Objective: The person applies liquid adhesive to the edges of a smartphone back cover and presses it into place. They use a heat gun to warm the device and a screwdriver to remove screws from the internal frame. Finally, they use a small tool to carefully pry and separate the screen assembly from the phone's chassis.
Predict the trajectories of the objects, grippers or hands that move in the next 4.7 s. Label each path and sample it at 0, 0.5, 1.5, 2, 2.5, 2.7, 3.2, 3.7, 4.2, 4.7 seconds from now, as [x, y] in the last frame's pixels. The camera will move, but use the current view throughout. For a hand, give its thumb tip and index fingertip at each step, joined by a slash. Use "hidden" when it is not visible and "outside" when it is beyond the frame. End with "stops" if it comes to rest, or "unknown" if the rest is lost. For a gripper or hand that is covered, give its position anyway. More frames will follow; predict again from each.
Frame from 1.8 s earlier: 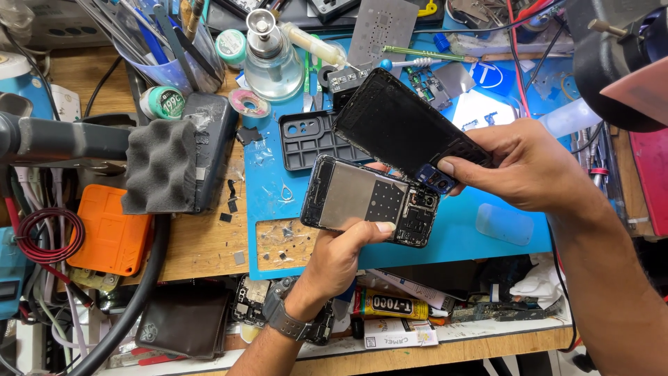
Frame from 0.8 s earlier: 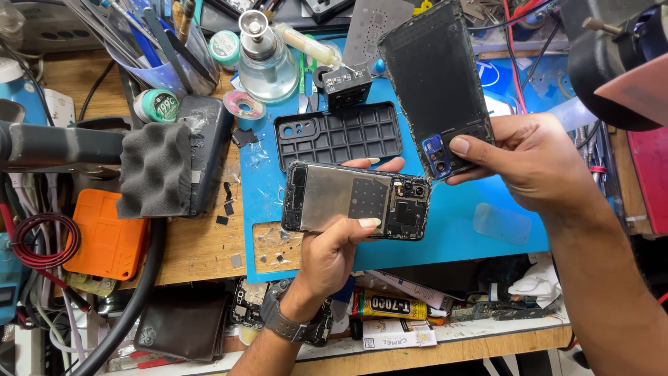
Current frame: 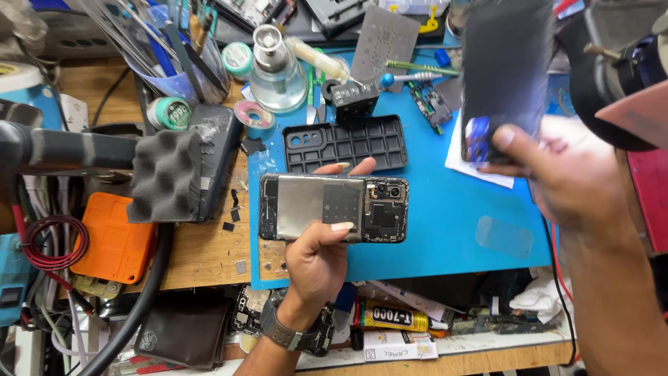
black phone back cover with blue camera frame: [505, 81] [354, 140] [331, 151] stops
opened smartphone body: [334, 208] [366, 231] [361, 206] [561, 297] [425, 206] [397, 214] [393, 215] [378, 211] [379, 208] [341, 340]
blue rotary glue remover tool: [12, 277] [12, 277] [12, 277] [12, 277] [12, 277] [12, 277] [12, 333] outside outside [183, 375]
left hand: [344, 224]/[345, 185] [374, 239]/[386, 195] [377, 209]/[361, 184] [575, 315]/[532, 231] [436, 227]/[382, 151] [408, 234]/[353, 157] [398, 232]/[347, 161] [381, 230]/[332, 159] [382, 226]/[334, 156] outside/[324, 303]
right hand: [498, 134]/[487, 128] [390, 145]/[381, 139] [396, 302]/[421, 200] [410, 351]/[391, 322] outside/[58, 303] outside/[11, 367] [2, 313]/[23, 332] outside outside/[219, 368] outside/[119, 284]

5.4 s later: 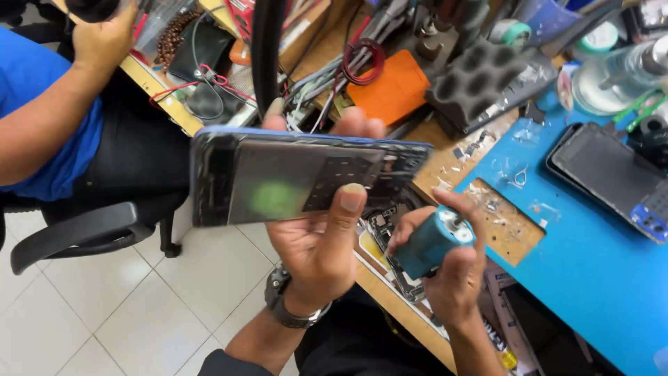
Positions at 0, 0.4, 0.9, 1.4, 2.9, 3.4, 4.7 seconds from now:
opened smartphone body: [308, 178] [280, 221] [270, 221] [252, 222] [184, 259] [214, 259] [312, 276]
blue rotary glue remover tool: [434, 242] [359, 231] [355, 222] [364, 217] [349, 243] [355, 237] [399, 229]
left hand: [356, 192]/[281, 121] [317, 219]/[279, 186] [308, 215]/[269, 190] [289, 216]/[245, 187] [169, 258]/[149, 232] [192, 265]/[183, 234] [332, 256]/[340, 237]
right hand: [465, 253]/[435, 195] [363, 241]/[354, 219] [354, 233]/[349, 212] [365, 225]/[354, 211] [346, 263]/[345, 217] [355, 255]/[350, 212] [353, 245]/[375, 209]

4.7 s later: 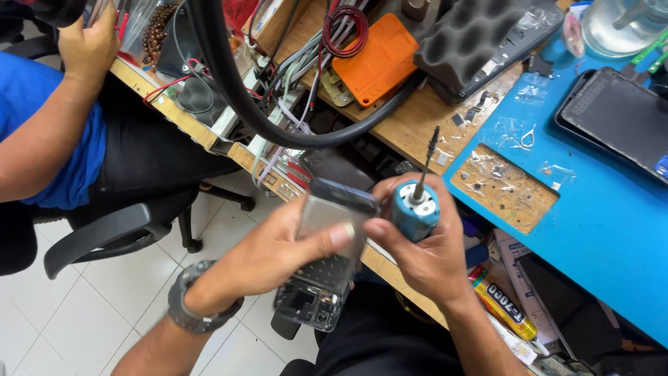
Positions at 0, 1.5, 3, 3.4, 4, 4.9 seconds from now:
opened smartphone body: [326, 254] [264, 242] [297, 233] [307, 261] [341, 165] [247, 146]
blue rotary glue remover tool: [414, 210] [373, 213] [383, 206] [407, 200] [456, 208] [395, 197]
left hand: [347, 234]/[353, 218] [281, 214]/[274, 194] [315, 205]/[311, 176] [347, 259]/[322, 229] [330, 268]/[329, 190] [273, 160]/[258, 111]
right hand: [368, 225]/[390, 190] [365, 231]/[363, 191] [382, 219]/[376, 186] [395, 228]/[385, 187] [424, 192]/[435, 182] [399, 210]/[388, 178]

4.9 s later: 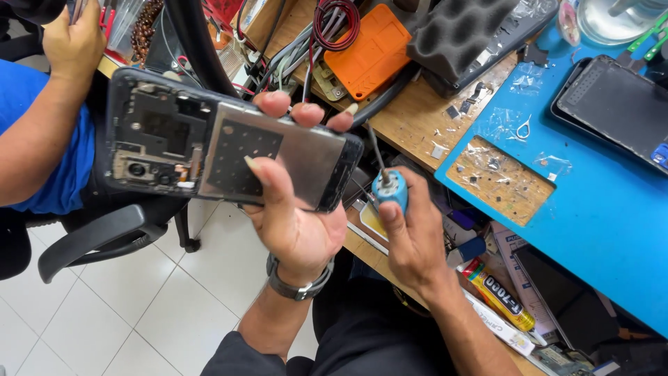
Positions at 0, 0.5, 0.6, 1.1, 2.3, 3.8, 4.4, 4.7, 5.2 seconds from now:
opened smartphone body: [234, 144] [266, 114] [278, 136] [289, 140] [302, 185] [423, 206] [654, 245] [659, 242] [667, 233]
blue rotary glue remover tool: [389, 192] [400, 201] [413, 209] [371, 228] [387, 198] [448, 73] [530, 85] [578, 93] [578, 93]
left hand: [262, 158]/[244, 108] [304, 150]/[320, 94] [282, 155]/[317, 130] [287, 144]/[295, 118] [303, 182]/[309, 154] [426, 240]/[426, 185] [605, 273]/outside [614, 273]/outside [601, 262]/outside
right hand: [394, 205]/[382, 173] [400, 217]/[394, 181] [413, 230]/[403, 189] [357, 246]/[370, 201] [377, 214]/[382, 179] [406, 134]/[418, 78] outside outside outside

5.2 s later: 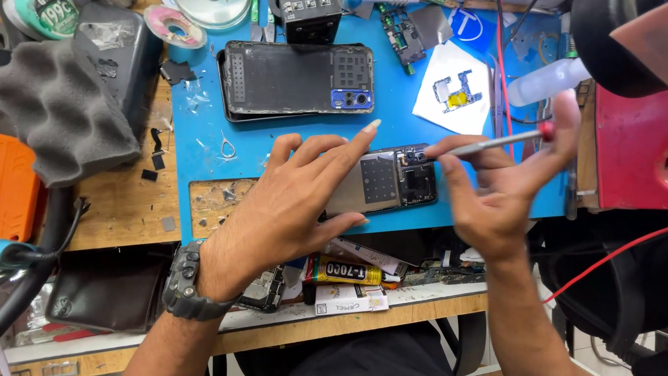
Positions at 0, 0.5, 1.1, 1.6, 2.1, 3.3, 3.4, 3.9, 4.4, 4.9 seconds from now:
silver screwdriver with red cap: [491, 143] [457, 135] [440, 156] [430, 145] [437, 136] [446, 173] [430, 175] [444, 173] [438, 176] [433, 176]
left hand: [362, 225]/[370, 128] [359, 225]/[362, 131] [360, 224]/[362, 130] [354, 166]/[384, 121] [371, 161]/[399, 111] [371, 151]/[393, 104] [374, 167]/[401, 115] [378, 173]/[402, 120] [378, 180]/[398, 124] [380, 181]/[403, 124]
right hand: [446, 151]/[562, 103] [418, 153]/[499, 109] [415, 166]/[473, 153] [433, 150]/[451, 123] [428, 155]/[472, 102] [423, 179]/[472, 167] [422, 188]/[452, 171] [427, 180]/[474, 173] [445, 181]/[465, 167] [432, 191]/[456, 155]

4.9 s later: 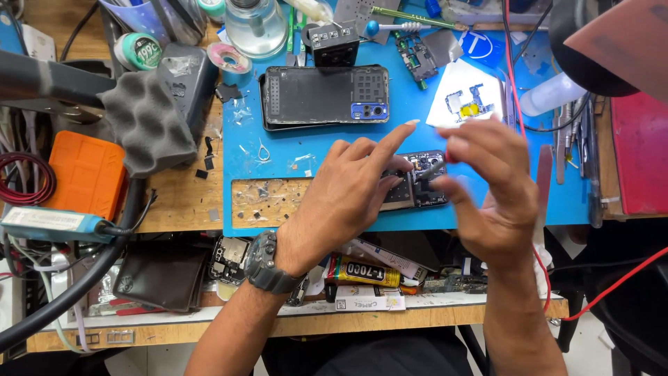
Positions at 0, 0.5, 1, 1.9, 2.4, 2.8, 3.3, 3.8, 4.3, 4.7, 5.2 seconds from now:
opened smartphone body: [397, 182] [400, 177] [390, 179] [391, 174] [388, 190] [374, 160] [377, 154] [403, 199] [396, 208] [397, 198] [398, 198]
silver screwdriver with red cap: [435, 167] [473, 153] [479, 152] [489, 137] [499, 145] [514, 139] [525, 137] [525, 144] [484, 132] [482, 147] [473, 159]
left hand: [394, 178]/[411, 125] [412, 175]/[421, 121] [365, 141]/[393, 103] [411, 207]/[405, 124] [371, 237]/[374, 165] [346, 159]/[338, 160] [347, 171]/[347, 172] [362, 214]/[384, 204] [379, 249]/[382, 181] [389, 249]/[395, 195] [383, 247]/[394, 199]
right hand: [435, 181]/[452, 147] [459, 159]/[521, 131] [467, 160]/[510, 124] [475, 143]/[526, 111] [499, 158]/[509, 116] [513, 155]/[526, 109] [525, 157]/[528, 112] [524, 154]/[570, 92] [463, 145]/[514, 106] [458, 159]/[519, 108] [446, 171]/[500, 132]

